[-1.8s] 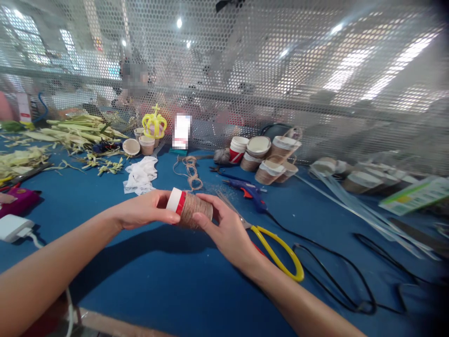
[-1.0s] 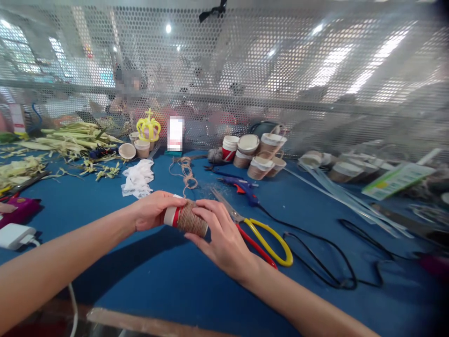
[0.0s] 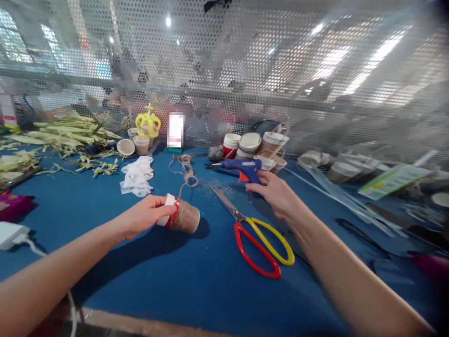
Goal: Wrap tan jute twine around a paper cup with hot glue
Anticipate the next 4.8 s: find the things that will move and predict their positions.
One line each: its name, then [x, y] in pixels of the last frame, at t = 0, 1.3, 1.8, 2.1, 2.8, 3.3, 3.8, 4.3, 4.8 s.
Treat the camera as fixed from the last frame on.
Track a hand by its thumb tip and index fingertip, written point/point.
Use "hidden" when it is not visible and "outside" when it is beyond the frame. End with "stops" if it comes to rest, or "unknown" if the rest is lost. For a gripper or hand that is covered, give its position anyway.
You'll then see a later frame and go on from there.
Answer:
blue hot glue gun: [244, 169] [221, 234] [222, 235] [224, 232] [222, 236] [223, 231] [225, 223] [226, 227] [225, 231]
left hand: [182, 207]/[187, 210] [183, 206]/[192, 213] [183, 208]/[191, 217] [182, 210]/[193, 218] [180, 210]/[190, 220] stops
right hand: [245, 184]/[243, 179] [214, 241]/[215, 245] [213, 242]/[217, 249] [214, 240]/[221, 248] [215, 242]/[220, 250] [215, 238]/[223, 249] [219, 228]/[222, 242] [218, 235]/[226, 245] [217, 239]/[226, 248]

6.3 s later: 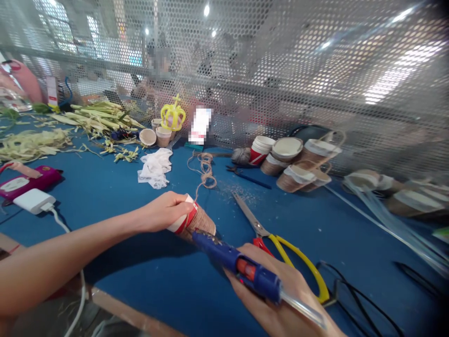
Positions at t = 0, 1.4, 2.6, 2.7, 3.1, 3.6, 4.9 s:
blue hot glue gun: [238, 265] [242, 258] [258, 235] [277, 213] [288, 194] [285, 206] [285, 206]
right hand: [231, 269]/[234, 280] [233, 259]/[236, 270] [238, 239]/[246, 253] [252, 223]/[265, 241] [271, 195]/[281, 207] [231, 189]/[231, 204] [208, 190]/[208, 196]

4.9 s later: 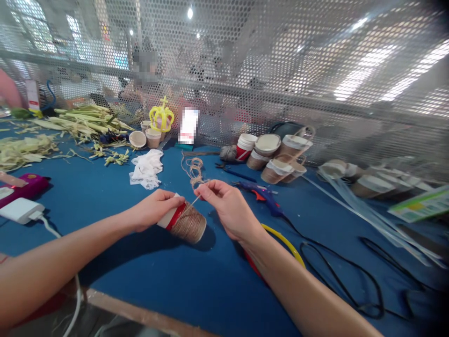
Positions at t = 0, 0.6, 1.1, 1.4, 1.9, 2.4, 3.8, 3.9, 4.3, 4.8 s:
twine-wrapped red and white paper cup: [184, 222] [189, 230] [193, 228] [192, 227] [191, 227] [187, 213] [189, 217] [190, 218] [187, 218] [184, 215]
left hand: [188, 198]/[181, 212] [192, 204]/[187, 220] [191, 207]/[188, 223] [191, 207]/[189, 223] [191, 208]/[187, 223] [187, 195]/[187, 209] [191, 200]/[190, 210] [190, 199]/[188, 210] [187, 197]/[185, 209] [185, 198]/[182, 211]
right hand: [198, 186]/[198, 192] [195, 189]/[196, 196] [193, 191]/[197, 200] [192, 192]/[195, 202] [190, 196]/[194, 206] [194, 192]/[188, 210] [189, 233]/[195, 205] [189, 234]/[196, 206] [197, 229]/[203, 203] [264, 193]/[267, 196]

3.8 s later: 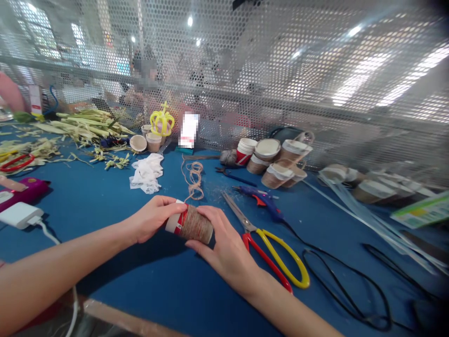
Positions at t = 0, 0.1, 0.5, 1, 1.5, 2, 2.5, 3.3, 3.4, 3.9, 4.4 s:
blue hot glue gun: [262, 198] [262, 198] [262, 198] [261, 198] [277, 189] [241, 241] [236, 246] [237, 249] [236, 251] [234, 254] [234, 255]
left hand: [191, 205]/[190, 215] [190, 204]/[188, 215] [188, 202]/[185, 214] [186, 203]/[182, 216] [188, 206]/[182, 217] stops
right hand: [189, 239]/[195, 210] [190, 240]/[196, 211] [198, 235]/[203, 208] [264, 198]/[268, 201] [257, 202]/[263, 219] [226, 249]/[230, 257] [226, 253]/[227, 259] [229, 258]/[231, 264] [227, 259]/[230, 266] stops

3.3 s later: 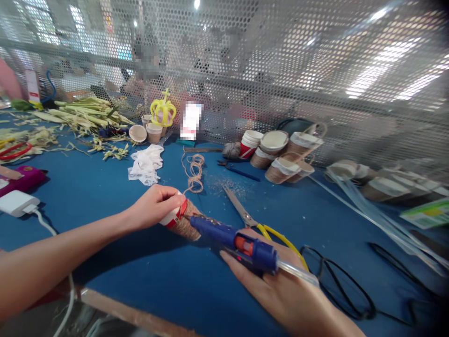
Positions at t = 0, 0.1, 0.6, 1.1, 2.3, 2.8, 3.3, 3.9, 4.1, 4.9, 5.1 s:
blue hot glue gun: [236, 243] [235, 246] [232, 249] [232, 250] [240, 228] [238, 235] [229, 248] [233, 245] [234, 240] [238, 221] [244, 214]
right hand: [227, 252]/[229, 259] [225, 254]/[229, 260] [225, 257]/[229, 262] [225, 256]/[229, 262] [226, 233]/[228, 244] [229, 241]/[230, 249] [225, 256]/[227, 263] [227, 247]/[227, 262] [227, 243]/[227, 254] [224, 228]/[224, 230] [224, 227]/[234, 246]

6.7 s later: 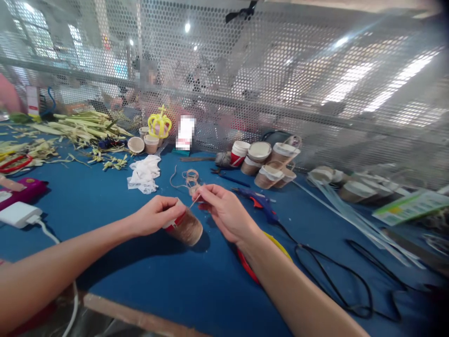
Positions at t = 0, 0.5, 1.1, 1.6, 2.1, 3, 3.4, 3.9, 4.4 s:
twine-wrapped red and white paper cup: [184, 225] [182, 231] [184, 237] [186, 238] [187, 237] [182, 214] [184, 221] [185, 231] [186, 230]
left hand: [187, 206]/[179, 221] [186, 204]/[184, 222] [189, 207]/[186, 225] [188, 209]/[180, 230] [188, 211]/[180, 233] [184, 193]/[189, 206] [188, 205]/[185, 216] [190, 209]/[187, 224] [187, 210]/[180, 227]
right hand: [198, 187]/[198, 194] [202, 187]/[200, 194] [201, 188]/[201, 196] [197, 192]/[196, 201] [191, 199]/[192, 206] [186, 226]/[187, 199] [198, 191]/[188, 199] [186, 167]/[190, 181] [193, 204]/[188, 218]

